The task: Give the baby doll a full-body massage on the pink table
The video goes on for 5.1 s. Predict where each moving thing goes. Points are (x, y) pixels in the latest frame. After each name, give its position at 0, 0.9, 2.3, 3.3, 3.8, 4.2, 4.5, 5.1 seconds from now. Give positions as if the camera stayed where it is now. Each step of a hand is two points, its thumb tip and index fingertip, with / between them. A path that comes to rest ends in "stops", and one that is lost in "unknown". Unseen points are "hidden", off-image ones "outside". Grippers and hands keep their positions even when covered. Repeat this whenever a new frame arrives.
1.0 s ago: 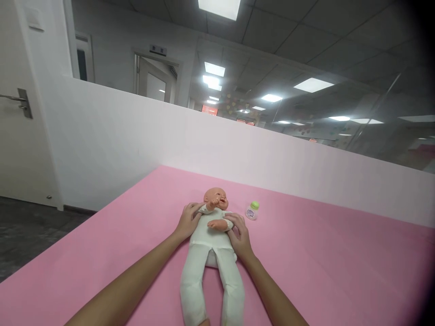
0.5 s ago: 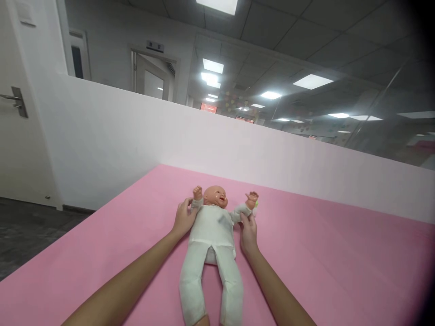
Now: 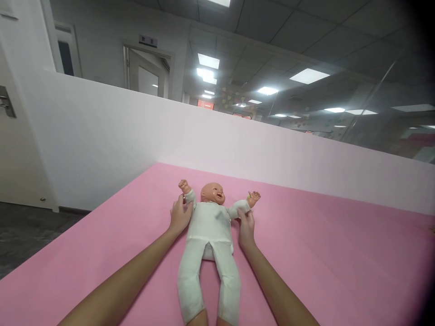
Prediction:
left hand: (191, 203)/(190, 199) (193, 200)/(189, 196) (192, 200)/(189, 200) (192, 202)/(190, 197) (196, 205)/(199, 197) (198, 209)/(204, 201) (200, 208)/(201, 202) (191, 200)/(189, 196)
right hand: (239, 210)/(241, 205) (240, 207)/(240, 204) (244, 212)/(244, 208) (239, 209)/(240, 204) (228, 216)/(228, 208) (227, 220)/(222, 211) (224, 218)/(223, 210) (236, 209)/(237, 207)

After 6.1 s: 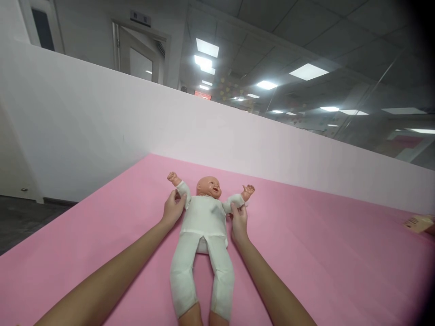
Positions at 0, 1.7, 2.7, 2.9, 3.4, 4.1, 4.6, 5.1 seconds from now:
left hand: (186, 194)/(185, 192) (186, 194)/(182, 192) (185, 195)/(183, 195) (185, 195)/(183, 194) (190, 206)/(197, 196) (192, 206)/(198, 194) (194, 204)/(199, 193) (188, 199)/(188, 192)
right hand: (232, 203)/(234, 200) (234, 203)/(235, 202) (230, 205)/(234, 199) (229, 206)/(232, 199) (222, 216)/(218, 206) (220, 216)/(216, 205) (220, 215)/(216, 205) (226, 206)/(228, 201)

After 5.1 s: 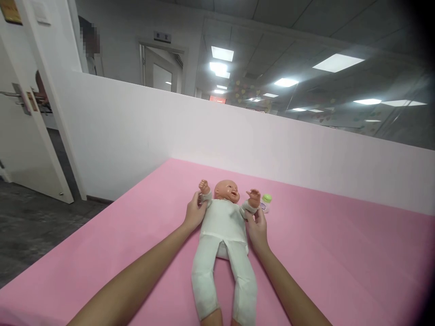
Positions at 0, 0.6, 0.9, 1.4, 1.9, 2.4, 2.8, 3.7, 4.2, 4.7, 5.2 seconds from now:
left hand: (207, 201)/(207, 194) (205, 196)/(202, 196) (204, 195)/(201, 196) (203, 197)/(202, 199) (206, 198)/(205, 198) (208, 202)/(206, 197) (207, 203)/(204, 195) (206, 197)/(207, 198) (208, 200)/(210, 191) (213, 207)/(219, 197) (205, 196)/(200, 189)
right hand: (246, 210)/(248, 205) (254, 208)/(254, 206) (256, 207)/(254, 206) (257, 207)/(253, 207) (254, 207)/(251, 209) (251, 208)/(250, 208) (248, 212)/(250, 208) (248, 211)/(249, 208) (242, 214)/(243, 204) (238, 220)/(235, 208) (250, 210)/(256, 201)

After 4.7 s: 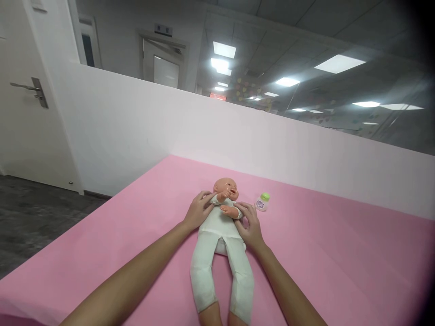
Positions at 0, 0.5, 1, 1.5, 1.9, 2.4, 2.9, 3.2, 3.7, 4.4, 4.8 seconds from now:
left hand: (212, 204)/(218, 194) (204, 193)/(199, 186) (212, 203)/(219, 195) (204, 193)/(200, 187) (209, 197)/(209, 188) (209, 204)/(218, 196) (208, 199)/(211, 192) (201, 191)/(200, 190) (209, 203)/(215, 196) stops
right hand: (237, 217)/(234, 205) (249, 208)/(254, 199) (237, 216)/(233, 208) (252, 207)/(255, 199) (240, 213)/(242, 203) (236, 216)/(233, 207) (239, 211)/(240, 202) (251, 206)/(251, 200) (237, 218)/(234, 208) stops

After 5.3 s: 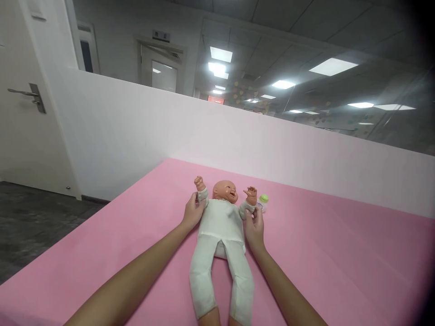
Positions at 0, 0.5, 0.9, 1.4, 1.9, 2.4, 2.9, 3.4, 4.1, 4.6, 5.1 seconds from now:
left hand: (205, 200)/(204, 198) (205, 199)/(203, 199) (205, 199)/(203, 199) (205, 199)/(203, 199) (208, 202)/(208, 197) (208, 207)/(216, 199) (204, 198)/(202, 198) (206, 206)/(215, 198) (199, 194)/(196, 192) (204, 205)/(215, 197) (203, 199)/(200, 187)
right hand: (248, 209)/(248, 204) (254, 208)/(254, 205) (254, 208)/(254, 206) (254, 208)/(254, 206) (253, 209)/(255, 204) (237, 219)/(232, 211) (246, 210)/(247, 205) (239, 219)/(236, 211) (251, 209)/(254, 203) (240, 220)/(232, 213) (246, 211)/(248, 203)

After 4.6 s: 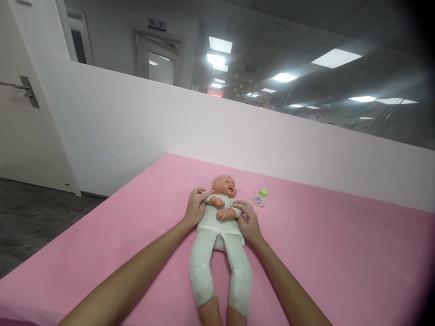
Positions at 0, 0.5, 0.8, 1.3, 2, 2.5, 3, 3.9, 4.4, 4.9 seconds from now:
left hand: (203, 200)/(214, 192) (202, 194)/(199, 182) (205, 201)/(215, 196) (204, 195)/(204, 189) (206, 201)/(212, 195) (203, 194)/(202, 195) (205, 197)/(201, 203) (205, 196)/(201, 199) (207, 196)/(208, 191) (206, 195)/(203, 191)
right hand: (239, 214)/(231, 208) (245, 205)/(246, 198) (239, 213)/(233, 209) (239, 209)/(239, 202) (235, 214)/(231, 206) (247, 205)/(248, 201) (251, 205)/(250, 205) (252, 203)/(250, 205) (242, 206)/(244, 201) (246, 206)/(248, 201)

